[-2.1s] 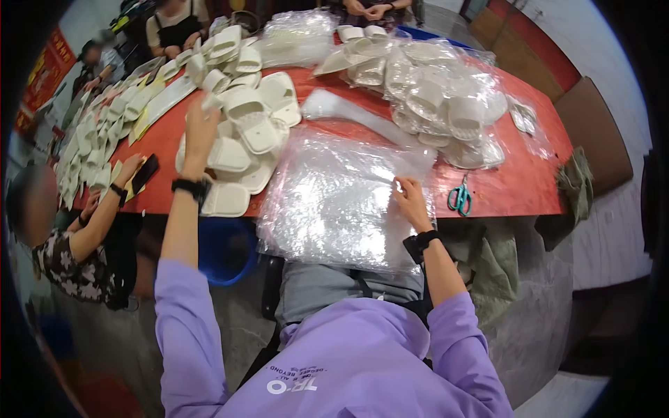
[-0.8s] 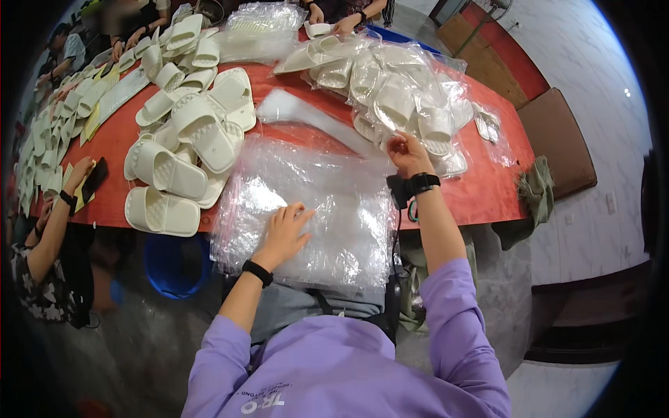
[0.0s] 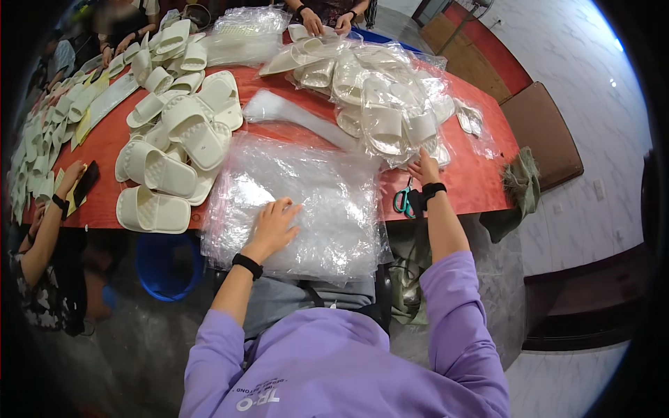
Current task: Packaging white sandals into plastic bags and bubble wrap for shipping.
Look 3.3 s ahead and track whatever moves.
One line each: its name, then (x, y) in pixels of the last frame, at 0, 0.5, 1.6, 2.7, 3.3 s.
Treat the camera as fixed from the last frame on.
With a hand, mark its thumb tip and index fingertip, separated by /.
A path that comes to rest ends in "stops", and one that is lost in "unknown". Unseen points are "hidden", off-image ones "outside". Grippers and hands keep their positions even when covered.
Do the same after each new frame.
pair of white sandals: (399, 127) (394, 120) (308, 217) (302, 217) (302, 215)
clear plastic bag: (398, 127) (394, 123) (300, 217) (295, 217) (295, 214)
left hand: (296, 231)/(299, 208) (294, 232)/(298, 208) (257, 194)/(266, 187) (239, 184)/(238, 169) (259, 221)/(255, 200)
right hand: (417, 147)/(417, 159) (435, 126)/(439, 130) (353, 188)/(350, 192) (329, 218)/(339, 188) unknown

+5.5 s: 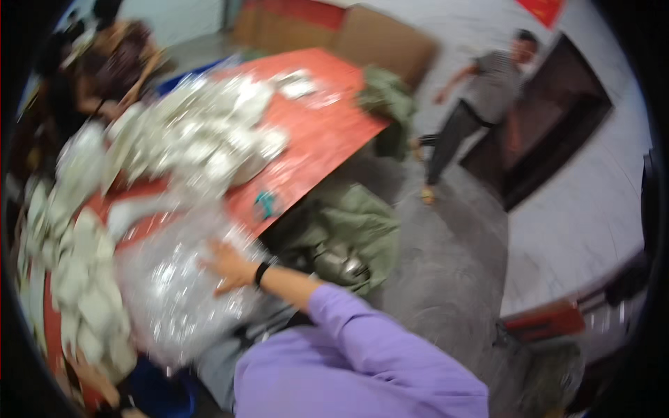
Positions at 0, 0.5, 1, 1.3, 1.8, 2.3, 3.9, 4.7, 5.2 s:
pair of white sandals: (92, 340) (99, 324) stops
pair of white sandals: (214, 162) (214, 162) (214, 162) (214, 162) (207, 156) (192, 158) (199, 279) stops
clear plastic bag: (212, 167) (212, 167) (212, 167) (212, 167) (202, 163) (187, 165) (187, 286) stops
left hand: (111, 389)/(100, 383) (109, 327)/(91, 322) (183, 309)/(166, 293) (192, 301)/(181, 286) (199, 310)/(184, 290) (209, 299)/(193, 279) (129, 297)/(142, 286) (138, 326)/(131, 316) (166, 300)/(164, 289)

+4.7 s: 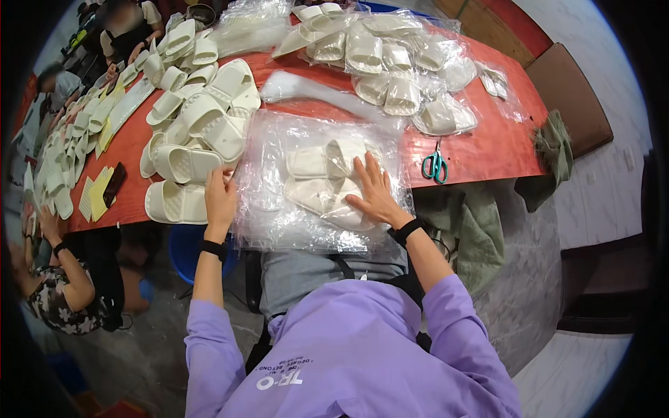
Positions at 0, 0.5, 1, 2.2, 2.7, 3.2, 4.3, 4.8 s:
pair of white sandals: (334, 181) (333, 180) (339, 183) (264, 145) (311, 176) (310, 184) stops
clear plastic bag: (319, 182) (323, 181) (331, 185) (328, 196) (318, 186) stops
teal-handled scissors: (435, 164) (435, 164) (435, 164) (435, 164) (435, 164) (435, 164) (377, 212) (336, 208)
left hand: (231, 183)/(231, 170) (284, 179)/(286, 169) (304, 173)/(304, 176) (192, 197)/(198, 182) (290, 212)/(291, 205) (280, 221)/(279, 223) (300, 192)/(301, 191) (300, 194)/(301, 192)

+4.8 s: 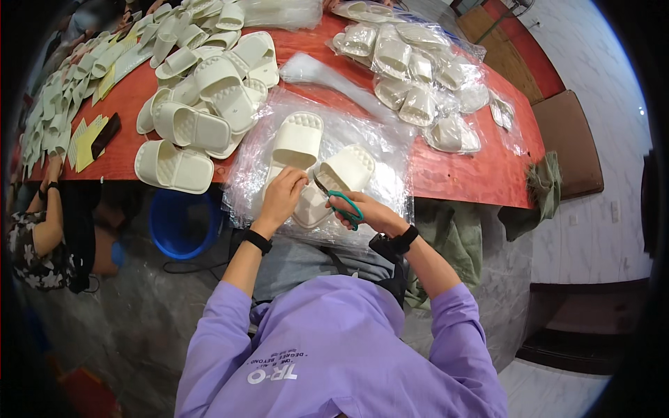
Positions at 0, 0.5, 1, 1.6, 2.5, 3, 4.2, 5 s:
teal-handled scissors: (340, 202) (439, 189) (439, 170) stops
thin clear plastic tie: (310, 181) (275, 184) (179, 213) (181, 248) hidden hidden hidden hidden
left hand: (303, 180)/(305, 179) (267, 182)/(269, 182) (124, 209)/(131, 209) (152, 249)/(156, 248) (234, 198)/(237, 191) (323, 193)/(324, 174) (354, 240)/(363, 227) (286, 239)/(282, 235)
right hand: (333, 197)/(330, 212) (434, 181)/(431, 188) (439, 167)/(444, 166) (422, 142)/(420, 140) (489, 184)/(487, 175) (459, 191)/(455, 187) (408, 232)/(409, 226) (328, 212)/(334, 193)

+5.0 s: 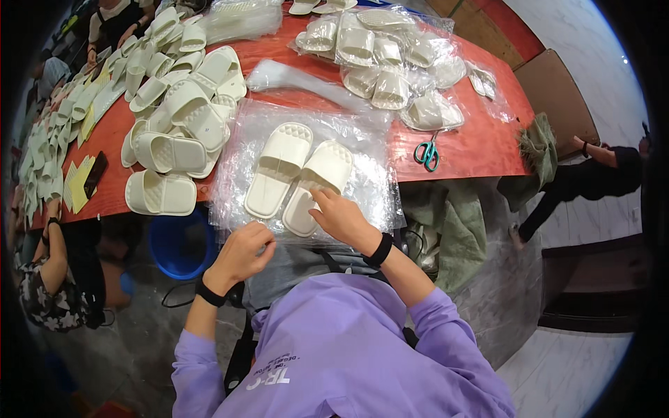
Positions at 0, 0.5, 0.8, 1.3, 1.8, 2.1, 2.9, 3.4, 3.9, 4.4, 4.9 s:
thin clear plastic tie: hidden hidden (350, 167) (350, 154) (357, 145) (333, 135) (287, 146) (316, 150) (326, 147) (322, 154) (321, 155)
left hand: (273, 246)/(269, 243) (275, 218)/(268, 220) (285, 205)/(277, 207) (302, 195)/(295, 197) (308, 186)/(300, 189) (305, 186)/(299, 186) (299, 193)/(299, 180) (312, 149)/(317, 140) (313, 148)/(317, 144) (313, 154)/(315, 152) (313, 157)/(315, 155)
right hand: (313, 213)/(316, 193) (309, 209)/(322, 181) (357, 169)/(354, 168) (361, 151)/(356, 150) (369, 142)/(363, 138) (348, 131)/(340, 122) (298, 133)/(288, 125) (327, 152)/(321, 154) (341, 143)/(338, 139) (332, 154)/(330, 150) (327, 155)/(325, 152)

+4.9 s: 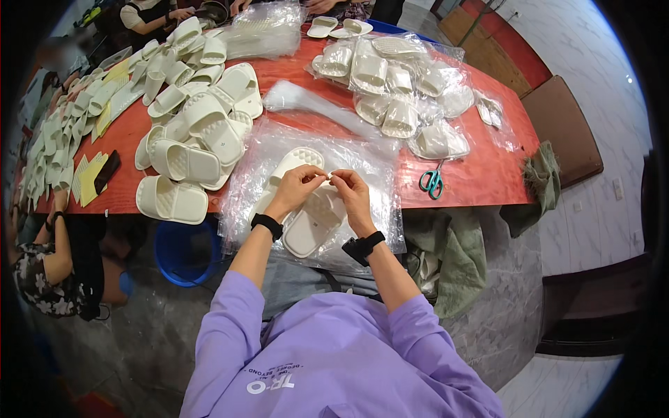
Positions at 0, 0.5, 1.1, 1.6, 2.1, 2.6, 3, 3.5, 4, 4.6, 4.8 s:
pair of white sandals: (305, 203) (305, 203) (305, 201) (259, 151) (188, 134) stops
thin clear plastic tie: (329, 178) (324, 179) (335, 174) (231, 96) hidden hidden hidden hidden hidden hidden hidden
bagged pair of white sandals: (387, 114) (387, 114) (387, 114) (387, 114) (387, 114) (387, 114) (388, 114) (418, 93) (319, 202) (324, 202) (327, 204)
left hand: (323, 178)/(324, 177) (321, 181)/(320, 180) (322, 177)/(319, 178) (211, 76)/(215, 80) (296, 180)/(303, 164) (312, 215)/(314, 190) (315, 220)/(315, 196) (313, 215)/(312, 190) (296, 225)/(286, 198) (278, 197)/(267, 173) (296, 225)/(278, 179)
right hand: (335, 178)/(334, 174) (328, 184)/(328, 182) (351, 177)/(348, 174) (350, 183)/(353, 172) (344, 188)/(349, 172) (409, 140)/(405, 141) (409, 125)/(413, 132) (464, 86)/(456, 86) (378, 170)/(375, 172) (378, 174)/(382, 176) (377, 175)/(381, 176)

